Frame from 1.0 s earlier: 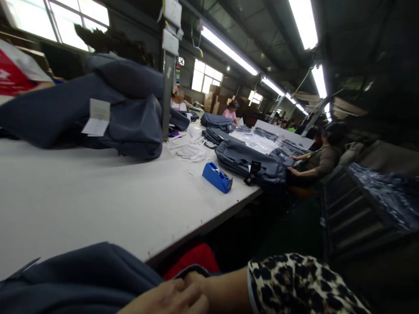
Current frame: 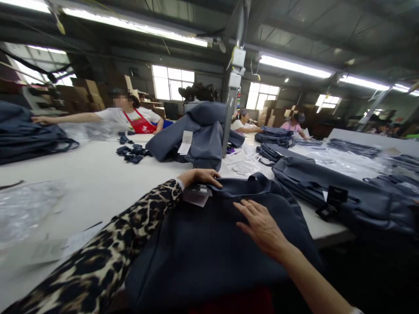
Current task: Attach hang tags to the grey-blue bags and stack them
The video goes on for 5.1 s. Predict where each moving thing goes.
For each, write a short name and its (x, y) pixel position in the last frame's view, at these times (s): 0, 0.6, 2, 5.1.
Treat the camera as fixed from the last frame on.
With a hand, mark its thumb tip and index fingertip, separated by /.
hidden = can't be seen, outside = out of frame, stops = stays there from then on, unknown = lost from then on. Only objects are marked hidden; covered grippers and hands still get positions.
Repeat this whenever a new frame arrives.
grey-blue bag with hang tag: (223, 240) (231, 239) (215, 231) (304, 162)
left hand: (223, 188)/(221, 187) (215, 200)/(211, 204) (219, 226)/(227, 216) (200, 158)/(202, 151)
right hand: (240, 222)/(235, 205) (223, 216)/(224, 216) (270, 278)/(253, 268) unknown

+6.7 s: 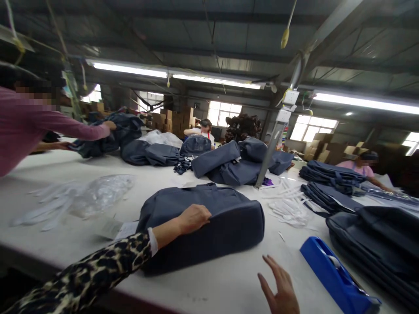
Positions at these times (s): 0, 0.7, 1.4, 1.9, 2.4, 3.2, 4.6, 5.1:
grey-blue bag with hang tag: (203, 225) (226, 271) (229, 270) (221, 267) (224, 253) (231, 251) (238, 253) (236, 252)
left hand: (209, 222)/(206, 223) (168, 271)/(174, 256) (177, 254)/(183, 239) (165, 231)/(167, 225) (157, 241)/(161, 237) (166, 230)/(171, 235) (225, 269)/(228, 274) (253, 310)/(264, 302)
right hand: (260, 272)/(261, 254) (256, 295)/(265, 280) (251, 300)/(262, 283) (256, 276)/(264, 255) (186, 252)/(189, 253) (195, 256)/(186, 261) (224, 258)/(223, 244) (265, 295)/(268, 292)

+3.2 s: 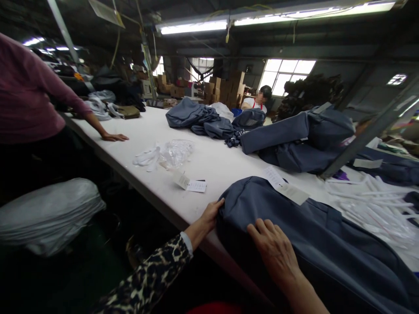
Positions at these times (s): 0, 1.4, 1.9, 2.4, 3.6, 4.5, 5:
grey-blue bag with hang tag: (308, 249) (310, 251) (302, 248) (308, 254) (291, 253) (293, 238) (292, 234)
left hand: (227, 199)/(229, 204) (290, 259)/(291, 263) outside unknown
right hand: (258, 234)/(250, 235) (290, 248)/(289, 234) (345, 311)/(353, 312) outside outside outside outside/(347, 306)

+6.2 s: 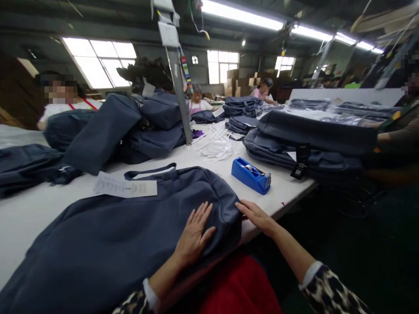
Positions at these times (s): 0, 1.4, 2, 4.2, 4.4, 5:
grey-blue bag with hang tag: (131, 235) (127, 241) (112, 246) (145, 229) (139, 229) (135, 230)
left hand: (210, 226)/(210, 205) (215, 251)/(226, 229) (220, 260)/(231, 236) outside outside outside/(42, 313)
right hand: (237, 205)/(234, 205) (223, 196)/(232, 196) (213, 205)/(209, 194) (166, 261)/(133, 256) (128, 279)/(104, 260) (115, 264)/(109, 257)

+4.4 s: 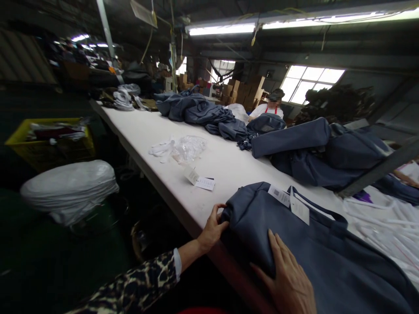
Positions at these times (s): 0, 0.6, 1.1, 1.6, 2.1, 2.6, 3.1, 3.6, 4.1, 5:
left hand: (233, 223)/(226, 207) (241, 228)/(235, 218) (236, 225)/(236, 224) (231, 216)/(235, 216) (231, 218)/(233, 214) (234, 225)/(229, 210) (236, 227)/(231, 211) (234, 225)/(226, 226) (222, 217)/(217, 217) (229, 234)/(226, 221)
right hand: (267, 261)/(271, 235) (279, 249)/(271, 235) (277, 255)/(272, 242) (277, 253)/(273, 243) (270, 259)/(265, 244) (275, 254)/(269, 245) (274, 255)/(269, 244) (273, 262)/(270, 247) (262, 270)/(259, 250) (272, 268)/(268, 252)

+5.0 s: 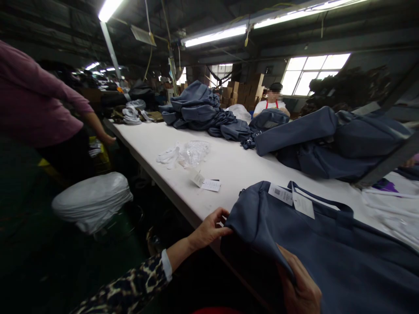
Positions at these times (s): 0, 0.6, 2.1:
grey-blue bag with hang tag: (318, 249) (319, 250) (306, 244)
left hand: (234, 231)/(231, 219) (229, 229)/(232, 225) (239, 235)/(241, 231)
right hand: (281, 264)/(276, 248) (277, 266)/(272, 248) (231, 216)/(245, 216)

